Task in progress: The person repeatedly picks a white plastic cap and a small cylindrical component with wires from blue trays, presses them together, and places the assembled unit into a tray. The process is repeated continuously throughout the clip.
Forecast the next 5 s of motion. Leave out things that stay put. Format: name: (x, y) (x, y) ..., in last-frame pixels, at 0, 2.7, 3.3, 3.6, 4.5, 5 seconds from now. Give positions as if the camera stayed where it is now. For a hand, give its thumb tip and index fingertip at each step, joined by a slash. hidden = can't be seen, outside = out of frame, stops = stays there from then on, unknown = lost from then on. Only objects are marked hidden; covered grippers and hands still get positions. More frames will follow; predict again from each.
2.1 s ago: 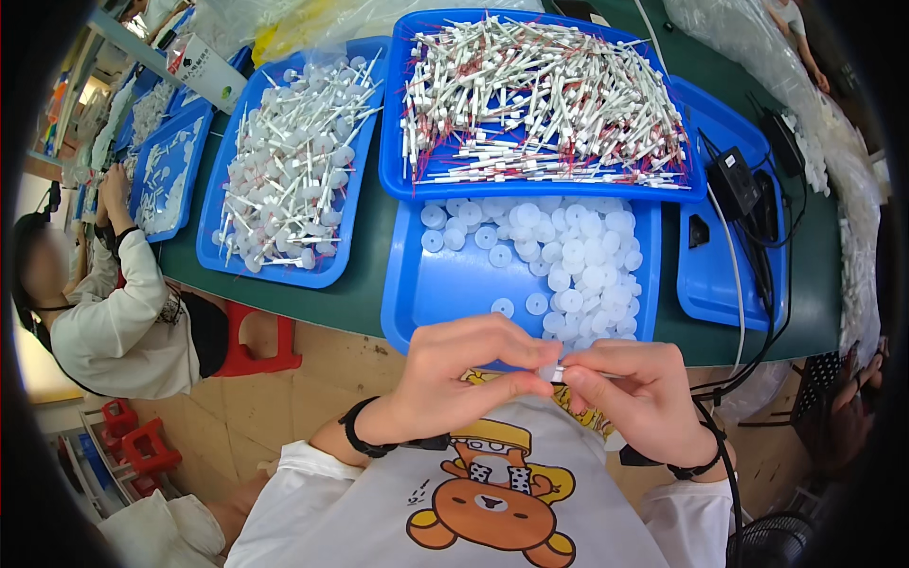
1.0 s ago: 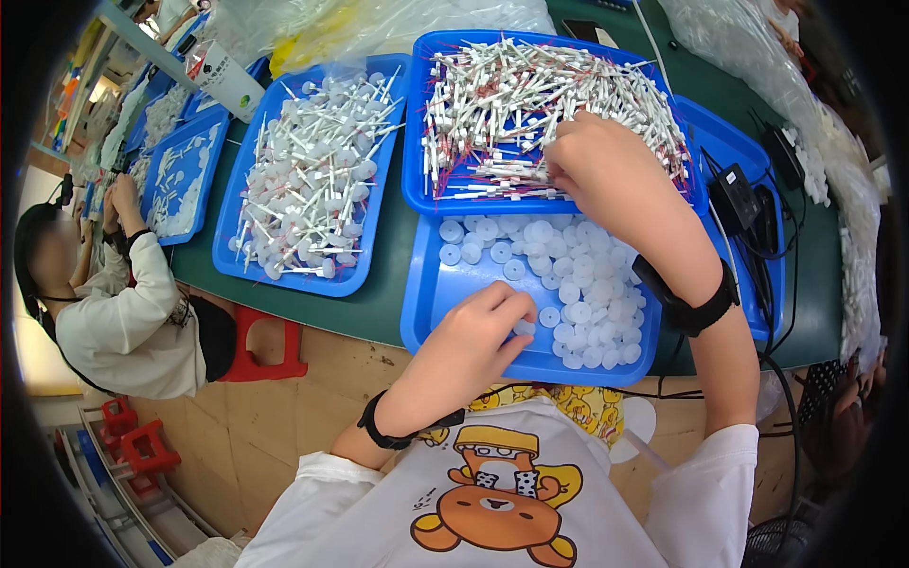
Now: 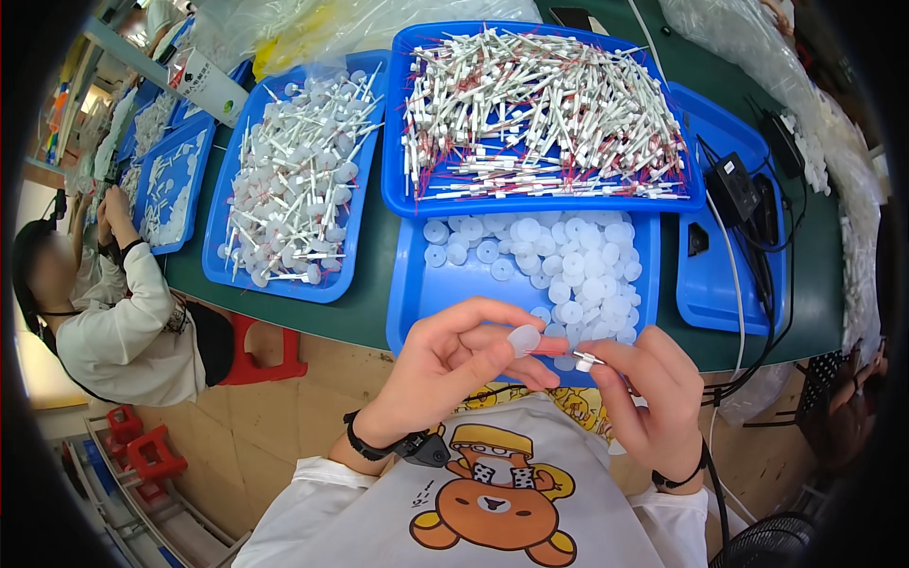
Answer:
white plastic cap: (524, 339) (525, 338) (546, 358) (547, 356) (554, 369) (546, 403)
white cylindrical component with red wires: (587, 361) (637, 325) (644, 389) (643, 398) (604, 403) (559, 404)
left hand: (510, 342)/(534, 322) (535, 360)/(528, 318) (531, 357)/(555, 336) (534, 360)/(558, 338) (546, 394)/(558, 347) (538, 426)/(545, 389)
right hand: (587, 376)/(589, 349) (605, 318)/(604, 293) (583, 386)/(589, 362) (582, 382)/(594, 359) (573, 390)/(573, 368) (552, 421)/(553, 394)

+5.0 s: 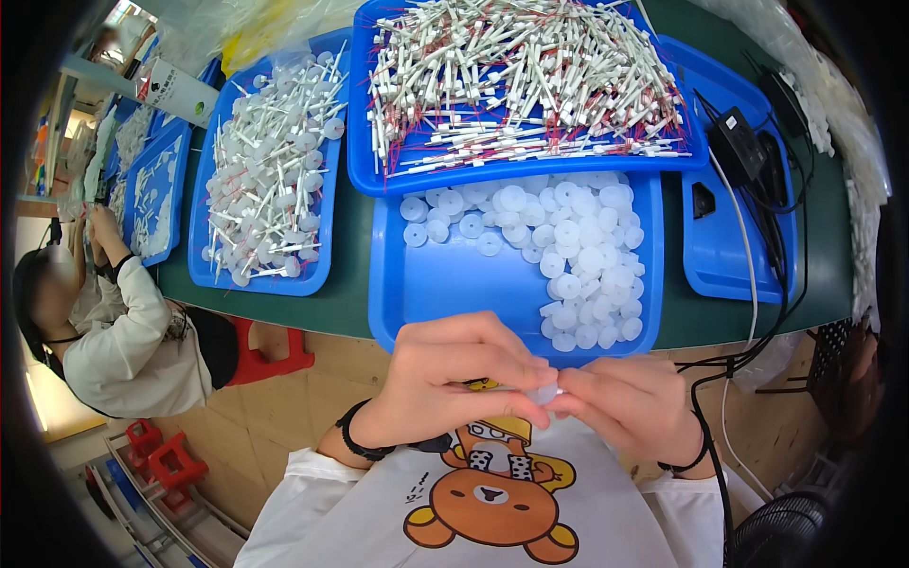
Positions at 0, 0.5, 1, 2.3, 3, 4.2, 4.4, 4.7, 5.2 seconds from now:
white plastic cap: (543, 392) (539, 390) (525, 384) hidden hidden hidden hidden hidden hidden
white cylindrical component with red wires: (560, 390) (553, 386) (542, 382) hidden hidden hidden hidden hidden hidden
white plastic cap: (489, 243) (489, 243) (489, 243) (499, 256) (527, 294) (542, 334) (541, 328) (537, 346) (535, 336)
left hand: (537, 415)/(541, 376) (537, 410)/(539, 367) (520, 400)/(520, 359) (492, 276)/(490, 254) (521, 314)/(536, 277) (534, 355)/(552, 312) (537, 357)/(548, 308) (530, 376)/(550, 323) (527, 366)/(546, 322)
right hand: (552, 409)/(551, 380) (551, 396)/(535, 390) (539, 399)/(544, 359) (533, 78)/(532, 67) (589, 370)/(589, 337) (621, 374)/(601, 329) (609, 361)/(593, 342) (616, 365)/(606, 333) (614, 382)/(602, 338)

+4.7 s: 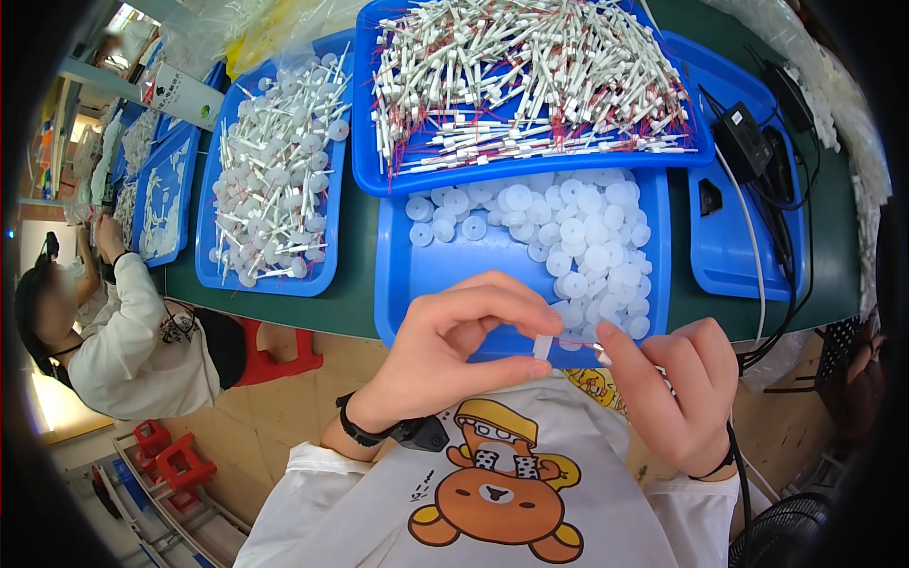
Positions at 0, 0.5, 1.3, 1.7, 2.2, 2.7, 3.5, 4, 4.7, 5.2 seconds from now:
white plastic cap: (543, 345) (540, 336) (558, 362) (553, 404) (472, 328) hidden hidden hidden hidden hidden
white cylindrical component with red wires: (608, 356) (599, 363) (578, 369) (570, 402) (518, 331) hidden hidden hidden hidden hidden
white cylindrical component with red wires: hidden hidden hidden hidden hidden hidden (567, 126) (620, 324) (606, 364) (602, 370)
left hand: (536, 376)/(556, 322) (532, 366)/(552, 321) (555, 405)/(565, 341) (549, 427)/(562, 381) (467, 338)/(460, 295) (469, 275)/(470, 237) (546, 330)/(560, 306) (537, 329)/(541, 309) (527, 348)/(563, 292) (533, 348)/(550, 300)
right hand: (622, 364)/(612, 332) (621, 382)/(608, 337) (576, 387)/(587, 358) (564, 424)/(580, 414) (571, 379)/(559, 356) (597, 177)/(602, 172) (587, 149)/(587, 125) (617, 343)/(621, 316) (614, 374)/(612, 352) (616, 379)/(614, 355)

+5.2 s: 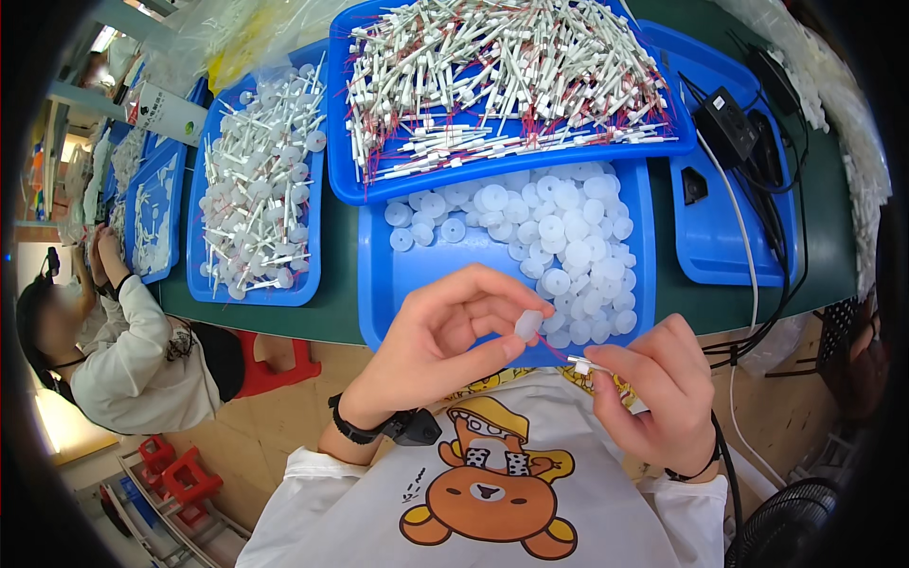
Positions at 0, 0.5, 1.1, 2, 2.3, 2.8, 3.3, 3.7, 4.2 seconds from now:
white plastic cap: (528, 325) (548, 348) (527, 365) hidden hidden hidden hidden hidden hidden
white cylindrical component with red wires: (588, 366) (569, 354) (541, 361) hidden hidden hidden hidden hidden hidden
white plastic cap: hidden hidden hidden hidden hidden (518, 303) (496, 304) (498, 308) (498, 296)
white cylindrical component with red wires: hidden hidden hidden hidden hidden hidden (599, 308) (595, 317) (579, 339)
left hand: (516, 348)/(530, 299) (534, 374)/(549, 325) (513, 378)/(525, 346) (558, 330)/(548, 298) (554, 333)/(556, 312) (522, 329)/(518, 293) (492, 337)/(495, 281) (493, 343)/(496, 283) (499, 324)/(504, 268)
right hand: (603, 375)/(598, 352) (589, 369)/(586, 345) (542, 375)/(531, 366) (505, 143)/(508, 127) (505, 141)/(503, 127) (543, 114)/(543, 104) (634, 332)/(626, 300) (633, 334)/(622, 308) (608, 365)/(605, 340)

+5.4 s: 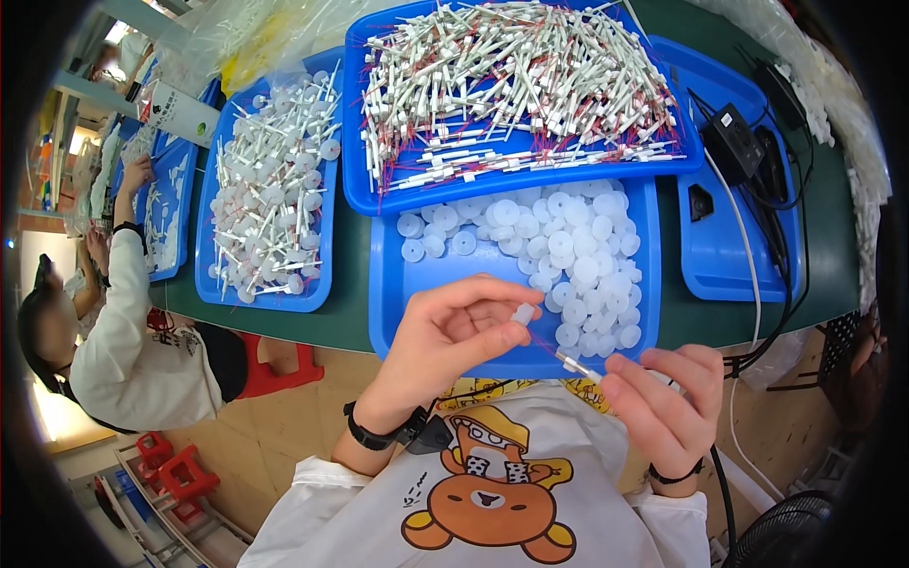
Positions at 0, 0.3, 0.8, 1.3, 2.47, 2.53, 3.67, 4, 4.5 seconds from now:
white plastic cap: (523, 314) (526, 325) (535, 329) (536, 332) hidden hidden hidden hidden hidden
white cylindrical component with red wires: (585, 371) (581, 350) (553, 339) (554, 344) hidden hidden hidden hidden hidden
white plastic cap: hidden hidden hidden hidden hidden hidden hidden (526, 304) (532, 343)
white cylindrical component with red wires: hidden hidden hidden hidden hidden hidden (653, 137) (616, 325) (609, 353)
left hand: (519, 331)/(532, 298) (526, 352)/(537, 305) (532, 361)/(540, 310) (532, 361)/(542, 313) (304, 207)/(275, 173) (381, 243)/(366, 213) (525, 295)/(517, 283) (523, 322)/(532, 280) (522, 353)/(530, 325)
right hand: (606, 385)/(601, 376) (612, 365)/(610, 341) (585, 374)/(568, 322) (568, 366)/(568, 325) (646, 188)/(649, 175) (632, 142)/(639, 126) (653, 150)/(651, 143) (610, 339)/(608, 312) (594, 357)/(596, 331)

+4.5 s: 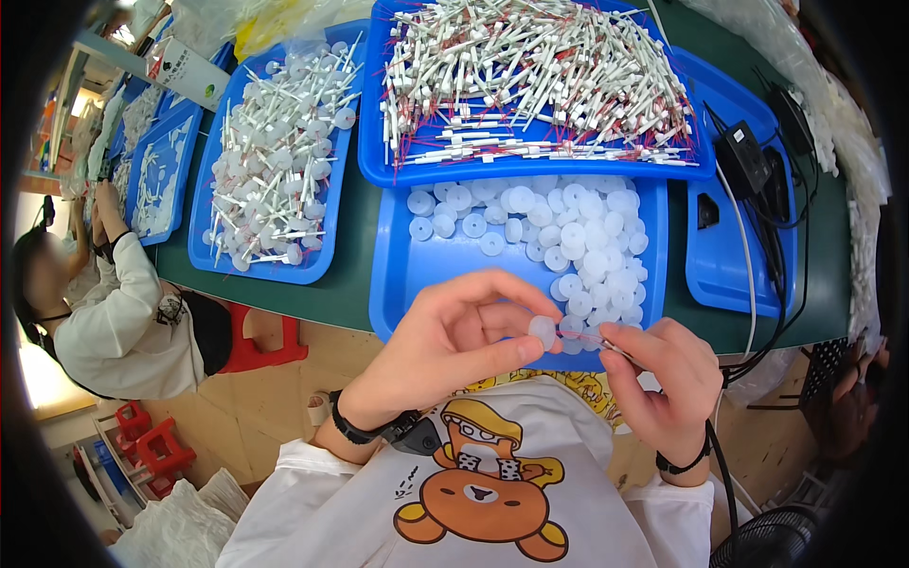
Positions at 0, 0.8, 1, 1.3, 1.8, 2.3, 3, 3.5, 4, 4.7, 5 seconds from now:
white plastic cap: (541, 331) (542, 316) (543, 314) (556, 319) (568, 394) (455, 303) hidden hidden hidden hidden hidden
white cylindrical component with red wires: (615, 348) (595, 331) (593, 329) (574, 322) (536, 310) (492, 294) hidden hidden hidden hidden hidden
white plastic cap: hidden hidden hidden hidden hidden hidden hidden hidden (560, 283) (534, 306) (527, 312)
white cylindrical component with red wires: hidden hidden hidden hidden hidden hidden hidden hidden (541, 121) (603, 331) (597, 336)
left hand: (531, 340)/(540, 313) (540, 320)/(535, 300) (540, 318)/(535, 298) (558, 335)/(555, 300) (550, 406)/(567, 378) (447, 317)/(436, 283) (509, 298)/(512, 263) (551, 315)/(554, 289) (554, 308)/(559, 285) (535, 340)/(539, 284) (532, 343)/(540, 286)
right hand: (599, 352)/(606, 324) (591, 337)/(599, 312) (593, 338)/(599, 315) (585, 348)/(587, 320) (574, 409)/(568, 385) (612, 355)/(598, 331) (597, 252)/(603, 244) (561, 137)/(557, 132) (561, 125)/(561, 114) (602, 352)/(611, 320) (606, 355)/(612, 325)

